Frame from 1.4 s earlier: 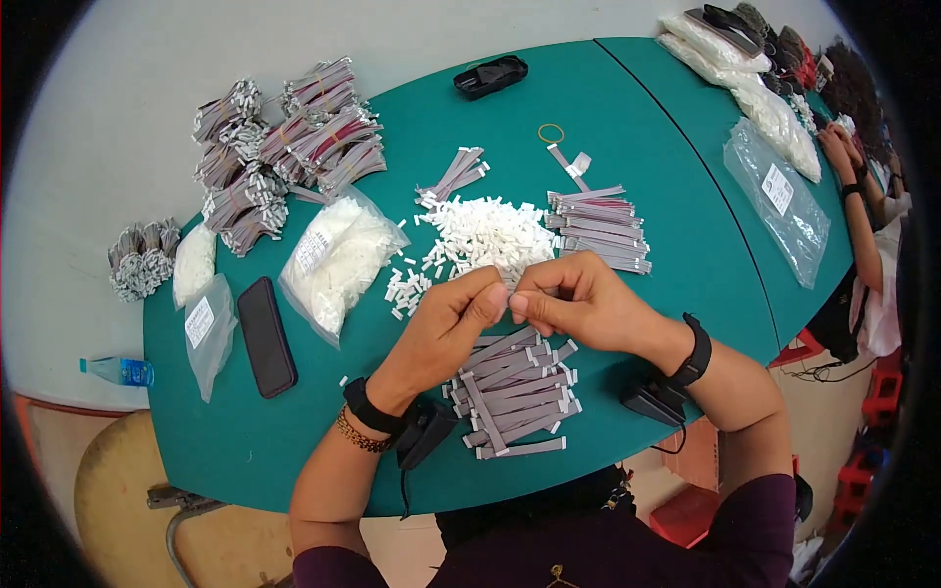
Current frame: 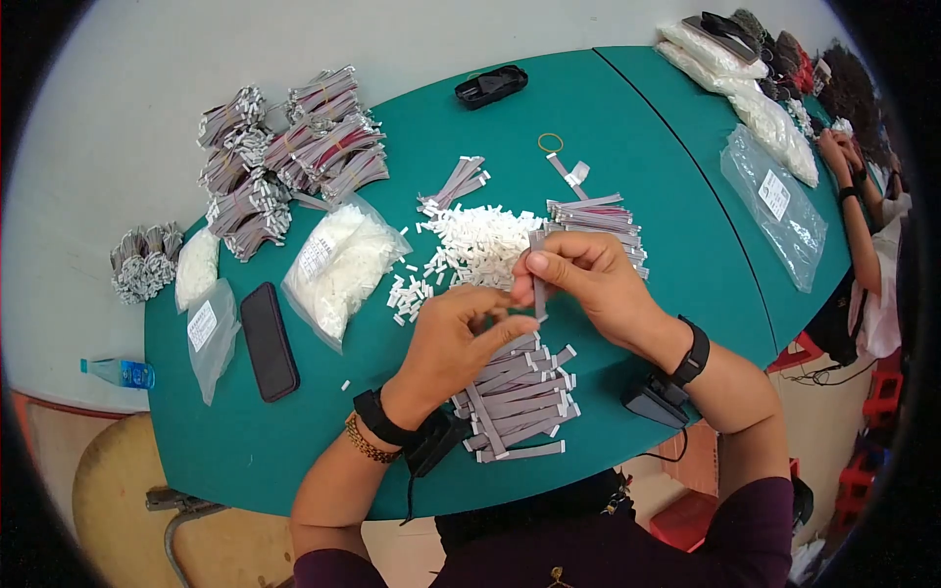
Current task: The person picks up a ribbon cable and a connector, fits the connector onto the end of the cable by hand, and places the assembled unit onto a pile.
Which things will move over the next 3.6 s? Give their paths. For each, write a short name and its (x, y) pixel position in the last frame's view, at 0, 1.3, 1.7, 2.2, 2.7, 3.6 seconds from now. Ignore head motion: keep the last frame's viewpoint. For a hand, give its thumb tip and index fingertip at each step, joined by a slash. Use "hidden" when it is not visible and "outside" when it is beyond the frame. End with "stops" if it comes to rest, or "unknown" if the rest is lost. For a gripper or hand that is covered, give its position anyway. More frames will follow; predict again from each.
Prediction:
grey ribbon cable: (538, 275) (509, 290) (508, 280) (510, 280) (511, 288) (511, 291)
small white connector: hidden hidden (477, 287) (486, 284) (497, 288) (495, 288)
left hand: (522, 322)/(515, 309) (497, 288)/(504, 283) (481, 297)/(484, 278) (497, 301)/(498, 279) (497, 303)/(497, 275) (487, 290)/(496, 273)
right hand: (533, 259)/(519, 275) (513, 296)/(508, 311) (522, 275)/(517, 291) (521, 277)/(517, 291) (520, 291)/(520, 307) (517, 299)/(519, 312)

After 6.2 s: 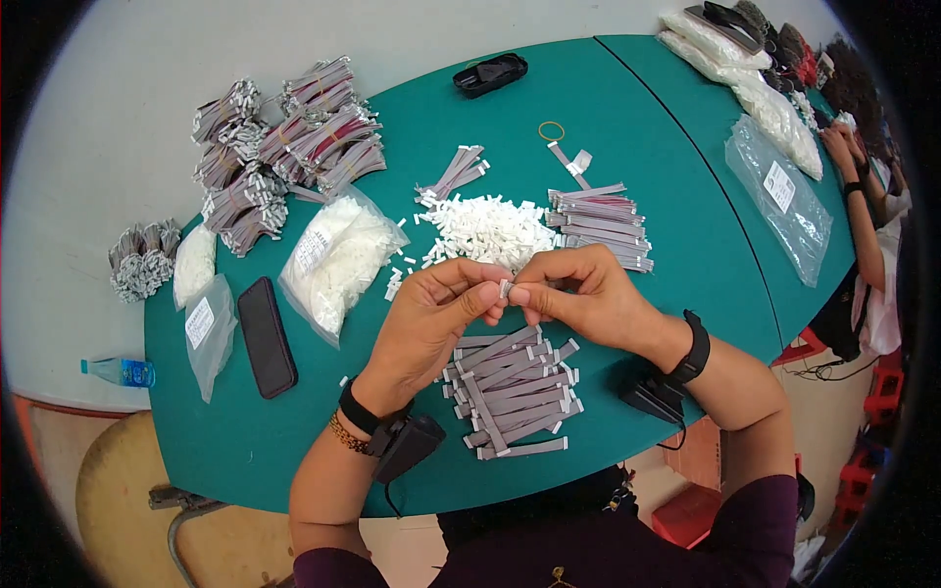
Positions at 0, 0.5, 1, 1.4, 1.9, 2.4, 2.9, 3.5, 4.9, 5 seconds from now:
grey ribbon cable: (512, 290) (512, 290) (513, 290) (514, 290) (516, 292) (514, 287) (509, 300) (511, 291) (481, 352) (477, 353)
left hand: (491, 288)/(505, 277) (491, 287)/(505, 277) (495, 291)/(507, 279) (499, 293)/(505, 282) (503, 295)/(508, 279) (496, 281)/(507, 276) (504, 290)/(496, 311) (499, 279)/(495, 305) (468, 347)/(463, 331) (472, 348)/(476, 328)

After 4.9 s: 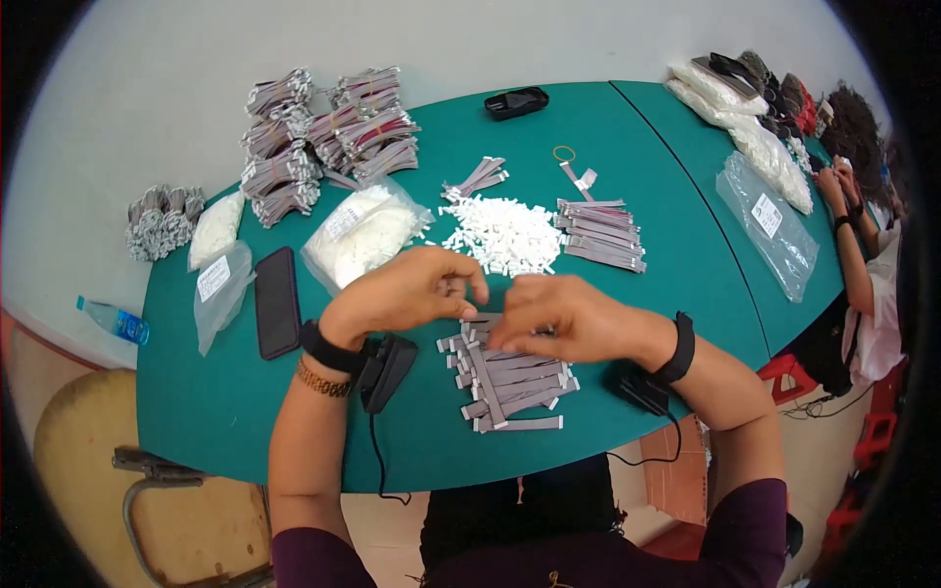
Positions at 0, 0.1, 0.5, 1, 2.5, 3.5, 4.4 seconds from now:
grey ribbon cable: hidden hidden hidden hidden (564, 224) (545, 283) (541, 292)
left hand: (476, 322)/(472, 309) (479, 324)/(485, 307) (476, 325)/(494, 307) (479, 295)/(483, 293) (517, 290)/(520, 284) (519, 273)/(521, 266) (515, 267)/(519, 266)
right hand: (517, 345)/(505, 341) (514, 373)/(493, 374) (515, 378)/(494, 383) (539, 296)/(543, 284) (575, 232)/(584, 236) (533, 268)/(529, 279) (530, 277)/(523, 288)

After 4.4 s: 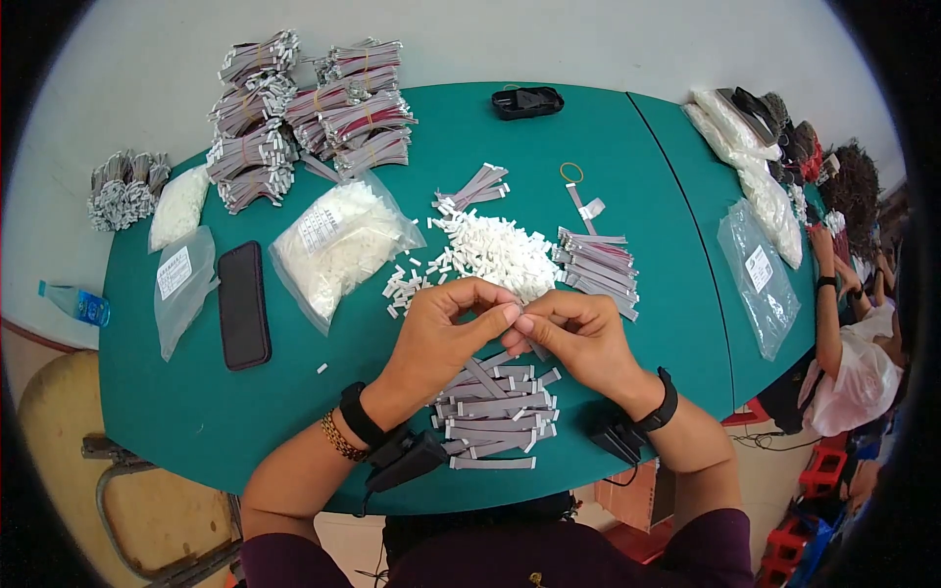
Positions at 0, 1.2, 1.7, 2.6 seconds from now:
grey ribbon cable: (535, 341) (527, 316) (537, 341) (524, 311)

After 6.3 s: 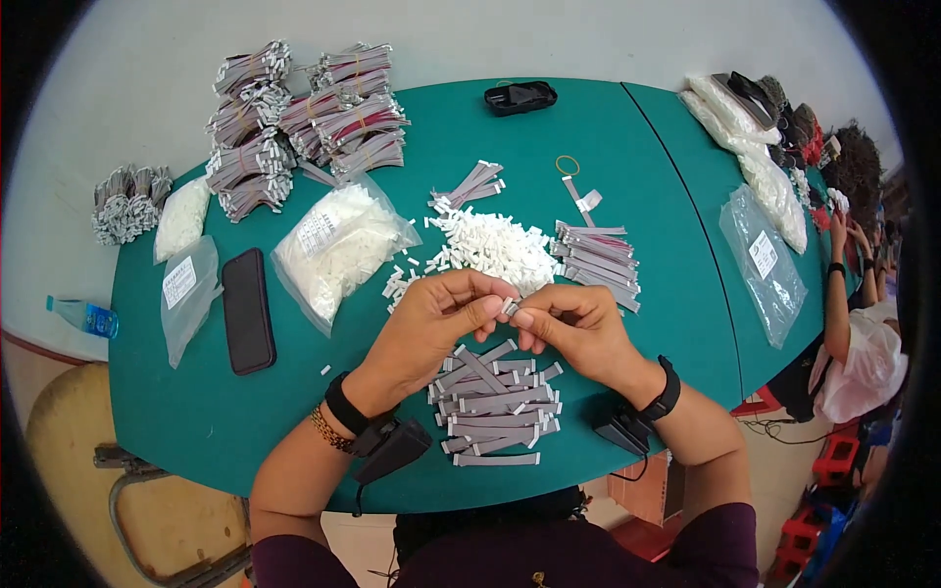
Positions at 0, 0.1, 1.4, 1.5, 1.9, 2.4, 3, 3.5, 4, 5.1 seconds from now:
grey ribbon cable: (516, 310) (516, 311) (517, 315) (517, 315) (519, 315) (519, 315) (521, 312) (517, 313) (513, 323) (510, 284)
small white connector: (506, 304) (506, 306) (510, 309) (510, 309) (511, 310) (511, 312) (517, 310) (510, 312) hidden (478, 285)
left hand: (499, 304)/(512, 297) (500, 304)/(512, 298) (503, 309)/(514, 302) (502, 310)/(515, 302) (503, 309)/(517, 302) (503, 311)/(517, 303) (512, 316)/(518, 307) (501, 302)/(505, 315) (510, 315)/(497, 334) (486, 286)/(477, 299)

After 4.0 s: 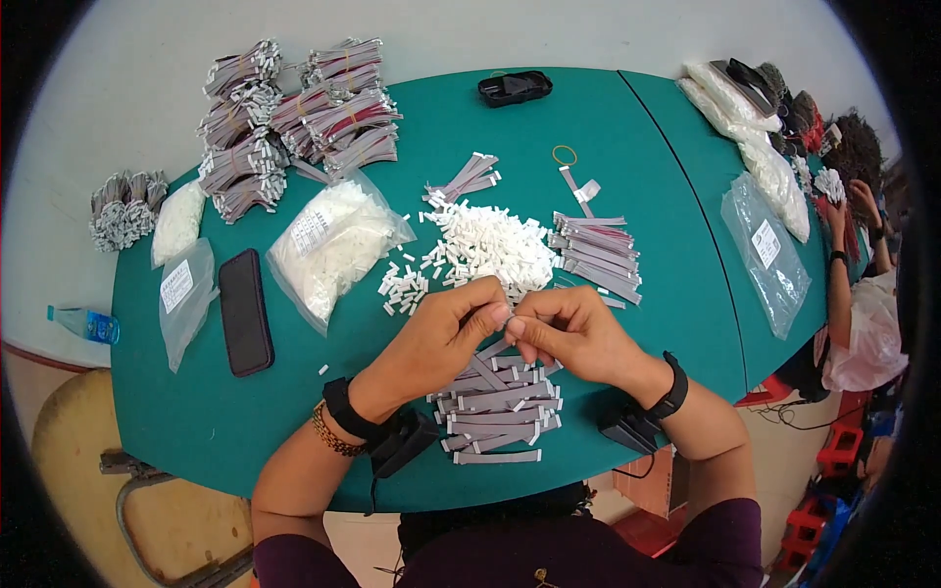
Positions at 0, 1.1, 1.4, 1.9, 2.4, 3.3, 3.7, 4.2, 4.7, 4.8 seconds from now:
grey ribbon cable: (510, 318) (507, 278) (539, 288) (524, 320) (524, 327) (525, 328) (533, 329) (536, 326) stops
small white connector: hidden (475, 279) (522, 332) (533, 363) (538, 356) (547, 356) (551, 356) (557, 353) stops
left hand: (507, 309)/(495, 329) (482, 280)/(474, 293) (519, 331)/(511, 331) (503, 298)/(506, 295) (508, 304)/(514, 301) (504, 302)/(508, 304) (511, 308)/(515, 298) (504, 301)/(509, 293) stops
right hand: (513, 327)/(516, 348) (536, 276)/(539, 287) (558, 256)/(556, 269) (524, 299)/(513, 321) (518, 309)/(509, 332) (519, 311)/(508, 333) (525, 307)/(512, 327) (527, 302)/(512, 321) stops

